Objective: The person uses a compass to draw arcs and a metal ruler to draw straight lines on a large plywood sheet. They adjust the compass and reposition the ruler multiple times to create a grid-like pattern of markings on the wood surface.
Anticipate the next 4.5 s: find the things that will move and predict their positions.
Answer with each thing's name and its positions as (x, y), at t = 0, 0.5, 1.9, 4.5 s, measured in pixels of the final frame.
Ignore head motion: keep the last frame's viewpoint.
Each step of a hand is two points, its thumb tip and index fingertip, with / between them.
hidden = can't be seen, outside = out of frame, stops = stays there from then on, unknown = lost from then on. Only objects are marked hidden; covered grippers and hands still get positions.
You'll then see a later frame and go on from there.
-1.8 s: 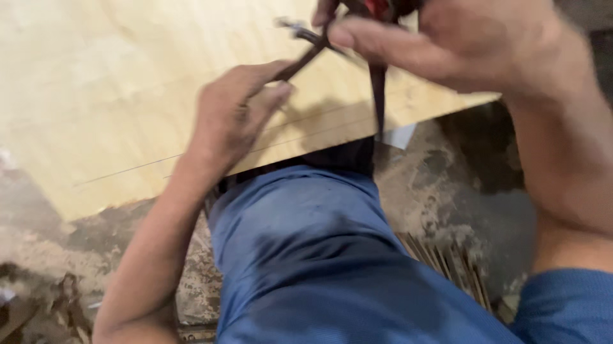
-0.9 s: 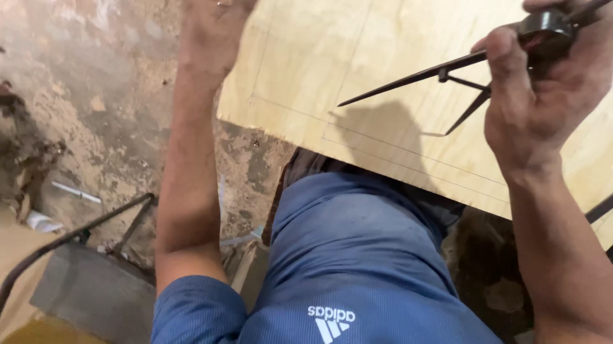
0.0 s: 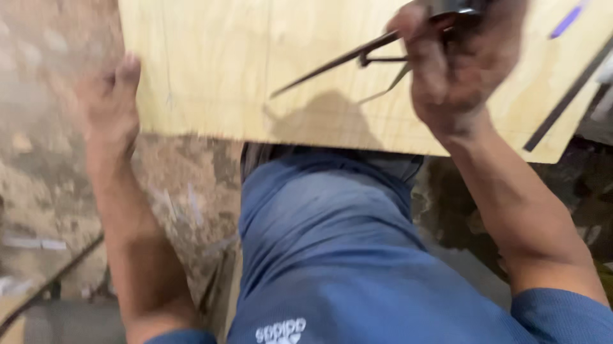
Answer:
large metal compass: (388, 53) (540, 61) (540, 58) hidden
left hand: (133, 54)/(150, 65) (411, 87)/(418, 76) (422, 79)/(423, 72) unknown
right hand: (425, 12)/outside (559, 39)/(563, 32) (564, 46)/(560, 41) unknown

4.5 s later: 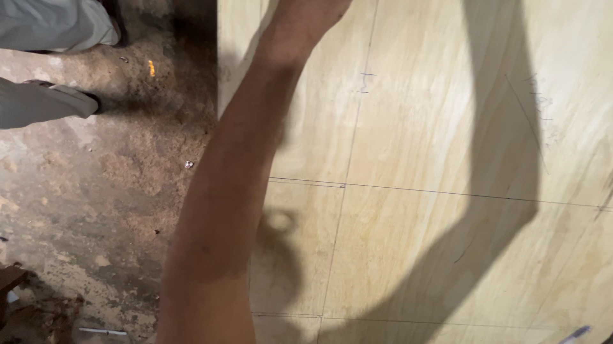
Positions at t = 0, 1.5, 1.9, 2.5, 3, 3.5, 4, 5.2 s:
purple ballpoint pen: (577, 333) (577, 333) (577, 333) (577, 333) (577, 333) (577, 333) outside outside
long metal square ruler: (526, 303) (526, 303) (526, 303) (526, 303) (526, 303) (526, 303) (583, 214) (340, 272)

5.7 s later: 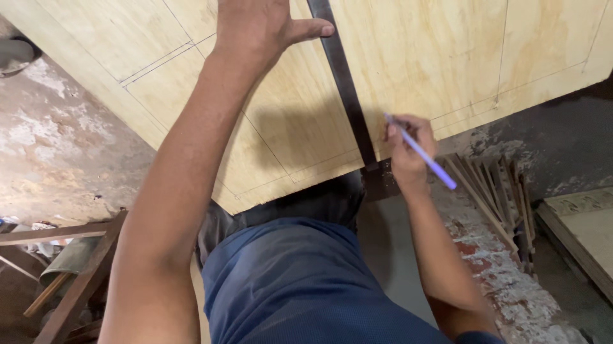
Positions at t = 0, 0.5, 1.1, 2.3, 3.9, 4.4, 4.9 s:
purple ballpoint pen: (420, 152) (406, 142) (392, 158) (392, 160) (387, 0) (363, 32) (379, 189)
long metal square ruler: (324, 48) (325, 14) outside outside hidden hidden (328, 21)
right hand: (389, 126)/(397, 120) (375, 116)/(379, 111) (379, 142)/(384, 140) (380, 141)/(385, 138) outside outside (374, 180)/(365, 160)

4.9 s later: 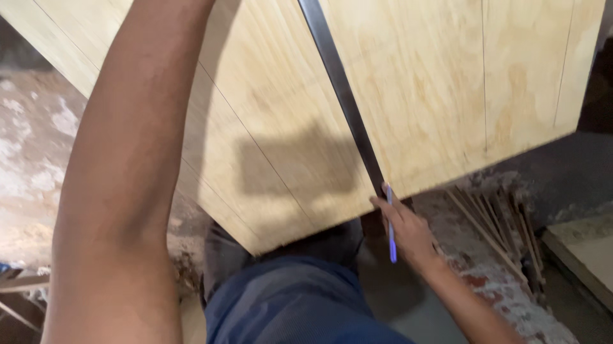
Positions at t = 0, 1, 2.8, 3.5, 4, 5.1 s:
purple ballpoint pen: (391, 225) (421, 214) (426, 222) (417, 201) (408, 192) outside
long metal square ruler: (343, 91) (362, 146) (339, 113) (322, 8) outside outside
left hand: (317, 54)/outside (379, 182)/(358, 116) (311, 44)/outside outside outside outside
right hand: (386, 216)/(377, 199) (399, 197)/(400, 192) (396, 189)/(400, 187) (396, 178)/(400, 173) (397, 178)/(398, 173) outside

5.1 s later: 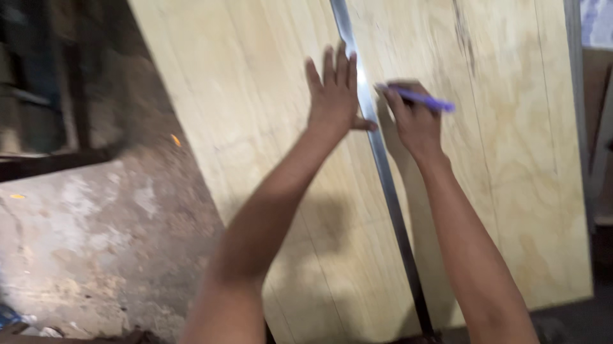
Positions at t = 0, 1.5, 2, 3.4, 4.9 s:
purple ballpoint pen: (415, 97) outside outside (460, 312) outside
long metal square ruler: (382, 167) (402, 250) (404, 268) (399, 252) (381, 258)
left hand: (374, 135)/(349, 58) (414, 246)/(400, 199) (420, 304)/(407, 243) (420, 304)/(402, 242) (402, 321)/(386, 256)
right hand: (394, 101)/(395, 97) outside/(418, 329) (449, 335)/(448, 325) (438, 293)/(440, 287) (446, 325)/(443, 316)

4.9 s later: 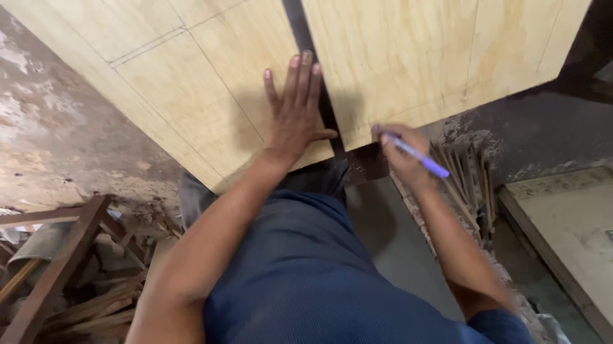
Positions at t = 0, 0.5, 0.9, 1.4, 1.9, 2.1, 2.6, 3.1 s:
purple ballpoint pen: (412, 152) (399, 153) (403, 148) (405, 150) (407, 155) (427, 132) outside outside
long metal square ruler: (316, 76) (312, 86) (312, 81) (316, 82) (306, 73) outside stops
left hand: (337, 142)/(315, 65) (335, 142)/(308, 67) (334, 141)/(306, 64) (333, 139)/(306, 63) (333, 129)/(296, 67) (298, 46)/outside outside outside
right hand: (383, 137)/(381, 129) (366, 138)/(370, 132) (371, 130)/(374, 127) (371, 138)/(375, 135) (372, 144)/(377, 144) (386, 103)/(387, 100) outside outside

